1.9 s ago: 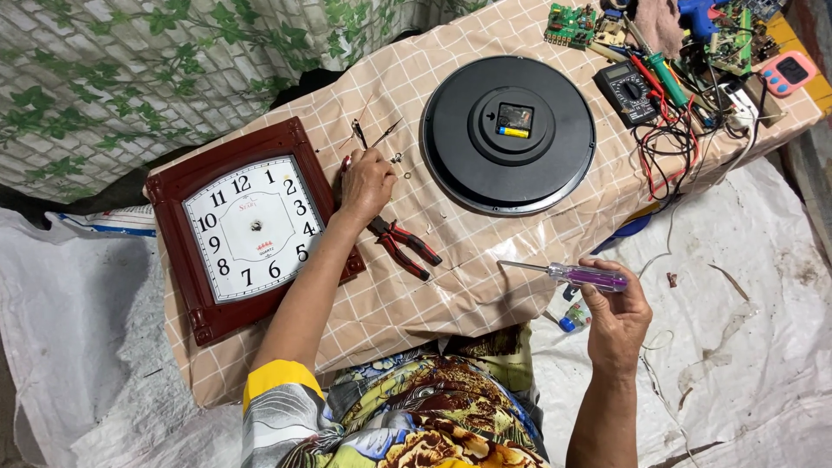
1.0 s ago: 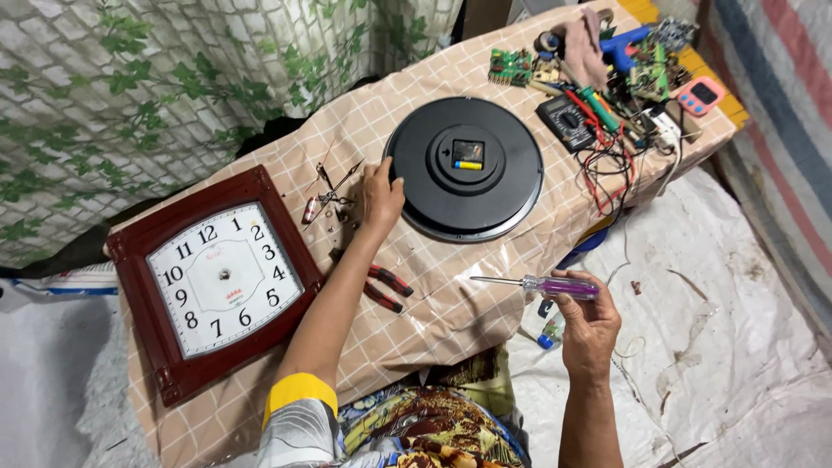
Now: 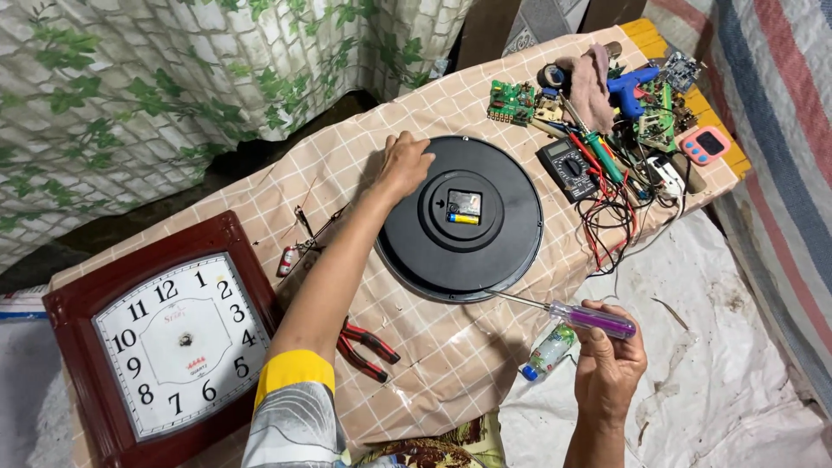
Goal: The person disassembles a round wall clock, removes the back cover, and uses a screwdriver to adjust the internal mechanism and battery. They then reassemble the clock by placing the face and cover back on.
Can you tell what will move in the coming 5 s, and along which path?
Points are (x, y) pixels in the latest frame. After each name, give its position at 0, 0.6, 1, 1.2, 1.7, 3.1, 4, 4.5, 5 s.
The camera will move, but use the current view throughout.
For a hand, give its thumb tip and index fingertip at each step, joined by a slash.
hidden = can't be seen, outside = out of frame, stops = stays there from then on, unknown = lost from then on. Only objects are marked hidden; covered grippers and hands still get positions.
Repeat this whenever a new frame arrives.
purple-handled screwdriver: (572, 313) (548, 188) (495, 147) (496, 142) (495, 139) (493, 138) (486, 132) (486, 123) (485, 121)
round black wall clock: (460, 218) (461, 237) (459, 244) stops
left hand: (431, 156)/(427, 144) (427, 189)/(421, 166) (469, 162)/(488, 141) (482, 154)/(493, 137) (477, 152)/(488, 136) (474, 151)/(488, 134) (487, 145)/(488, 139) (481, 150)/(479, 124) (486, 144)/(478, 131)
right hand: (593, 332)/(607, 310) (554, 192)/(577, 176) (492, 150)/(510, 127) (490, 144)/(506, 124) (486, 140)/(502, 121) (483, 136)/(498, 119) (483, 134)/(488, 109) (477, 119)/(485, 97) (474, 115)/(486, 96)

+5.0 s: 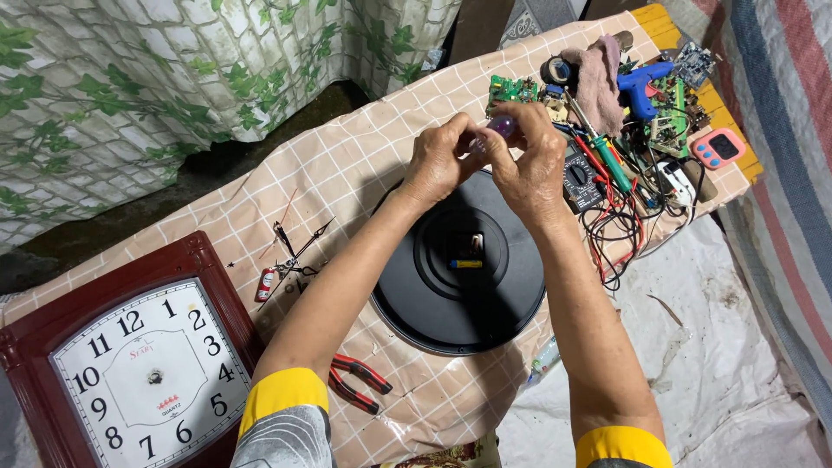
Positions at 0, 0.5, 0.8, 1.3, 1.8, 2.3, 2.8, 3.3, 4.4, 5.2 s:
purple-handled screwdriver: (491, 133) (485, 124) (487, 123) (477, 124) (474, 115) (483, 111) (480, 117) (482, 125) (473, 133) (481, 133)
left hand: (490, 155)/(481, 141) (487, 143)/(473, 138) (474, 151)/(485, 130) (488, 152)/(486, 131) (486, 144)/(473, 125) (480, 141)/(472, 139) (473, 147)/(471, 137) (480, 163)/(469, 139) (470, 164)/(463, 159) (492, 163)/(480, 152)
right hand: (479, 129)/(494, 106) (471, 122)/(487, 95) (481, 131)/(475, 97) (470, 135)/(462, 102) (461, 123)/(463, 89) (473, 108)/(480, 72) (479, 125)/(468, 86) (470, 130)/(469, 98) (462, 139)/(465, 101) (471, 148)/(466, 108)

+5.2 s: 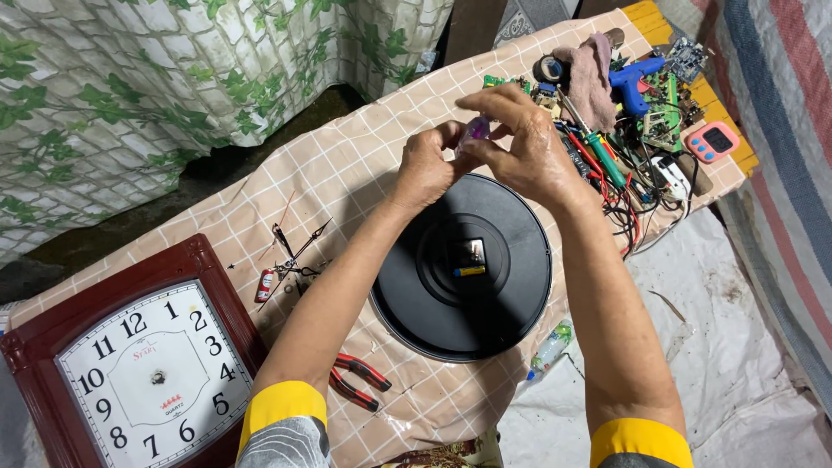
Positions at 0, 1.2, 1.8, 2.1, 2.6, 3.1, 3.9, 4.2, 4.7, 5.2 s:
right hand: (464, 146)/(458, 107) (467, 143)/(468, 97) (469, 145)/(453, 117) (481, 148)/(463, 111) (475, 153)/(462, 106) (460, 146)/(464, 105) (460, 151)/(463, 109) (453, 152)/(461, 108) (465, 156)/(461, 114) (466, 153)/(465, 116)

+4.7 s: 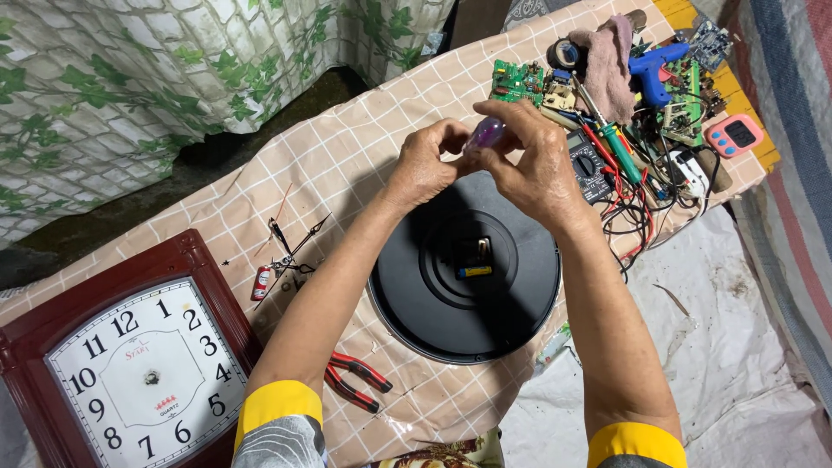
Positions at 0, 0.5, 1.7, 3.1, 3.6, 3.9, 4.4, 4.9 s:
purple-handled screwdriver: (484, 135) (492, 139) (491, 144) (503, 158) (560, 269) (566, 294) (554, 293) (548, 306)
left hand: (491, 157)/(478, 142) (493, 168)/(484, 140) (498, 166)/(486, 147) (441, 172)/(459, 160) (436, 178)/(445, 179) (438, 175)/(439, 177) (443, 172)/(442, 172) (445, 169)/(438, 176)
right hand: (476, 150)/(474, 105) (477, 148)/(478, 107) (485, 148)/(484, 111) (511, 165)/(512, 134) (595, 278)/(605, 261) (604, 309)/(608, 292) (596, 303)/(594, 289) (581, 309)/(576, 296)

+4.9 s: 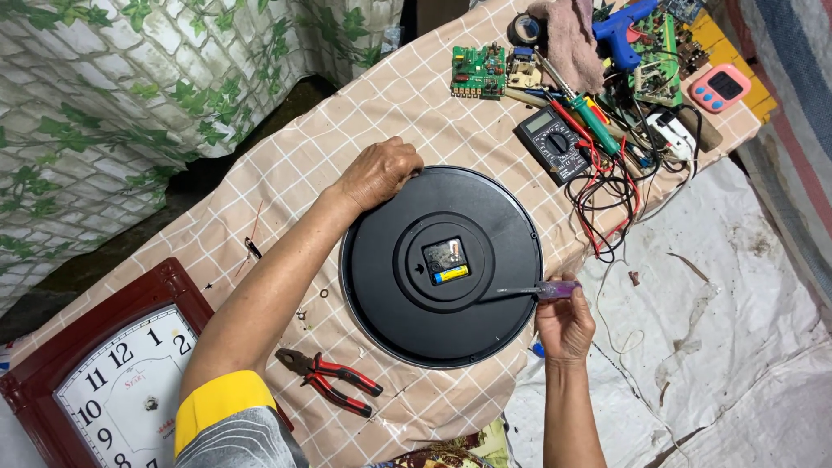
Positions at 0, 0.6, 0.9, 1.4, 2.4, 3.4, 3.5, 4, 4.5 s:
purple-handled screwdriver: (543, 291) (550, 205) (538, 192) (529, 190) stops
left hand: (415, 168)/(410, 176) (412, 173)/(410, 178) (414, 174)/(411, 175) (405, 170)/(412, 172) (400, 167)/(401, 169) (398, 167)/(395, 173) (395, 166)/(394, 173) (395, 164)/(392, 170) (403, 169)/(398, 169)
right hand: (576, 290)/(570, 278) (571, 217)/(581, 214) (555, 202)/(572, 197) (539, 206)/(554, 196) stops

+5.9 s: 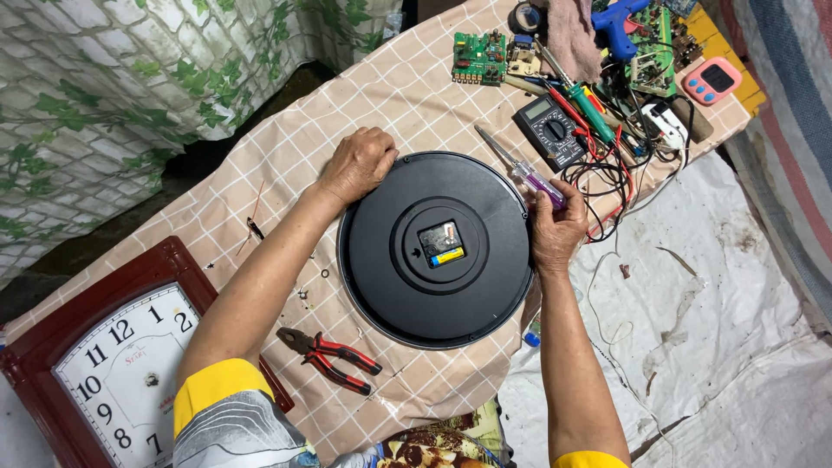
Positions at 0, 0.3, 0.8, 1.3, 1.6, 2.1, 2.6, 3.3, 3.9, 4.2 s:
purple-handled screwdriver: (529, 177) (527, 181) (531, 205) (498, 311) (350, 408) (337, 407) (323, 407) stops
left hand: (394, 153)/(387, 154) (339, 181)/(332, 187) (311, 232)/(306, 238) (302, 278)/(295, 263) (312, 321)/(297, 303) (371, 298)/(351, 268) (396, 260)/(362, 227) (434, 258)/(376, 216) (416, 247)/(371, 211) (409, 249)/(368, 213)
right hand: (532, 192)/(548, 182) (533, 193)/(548, 184) (541, 201)/(556, 190) (512, 283)/(528, 265) (389, 365)/(394, 352) (366, 369)/(366, 346) (517, 286)/(542, 268) (512, 268)/(533, 251) (519, 273)/(544, 251) (514, 278)/(565, 258)

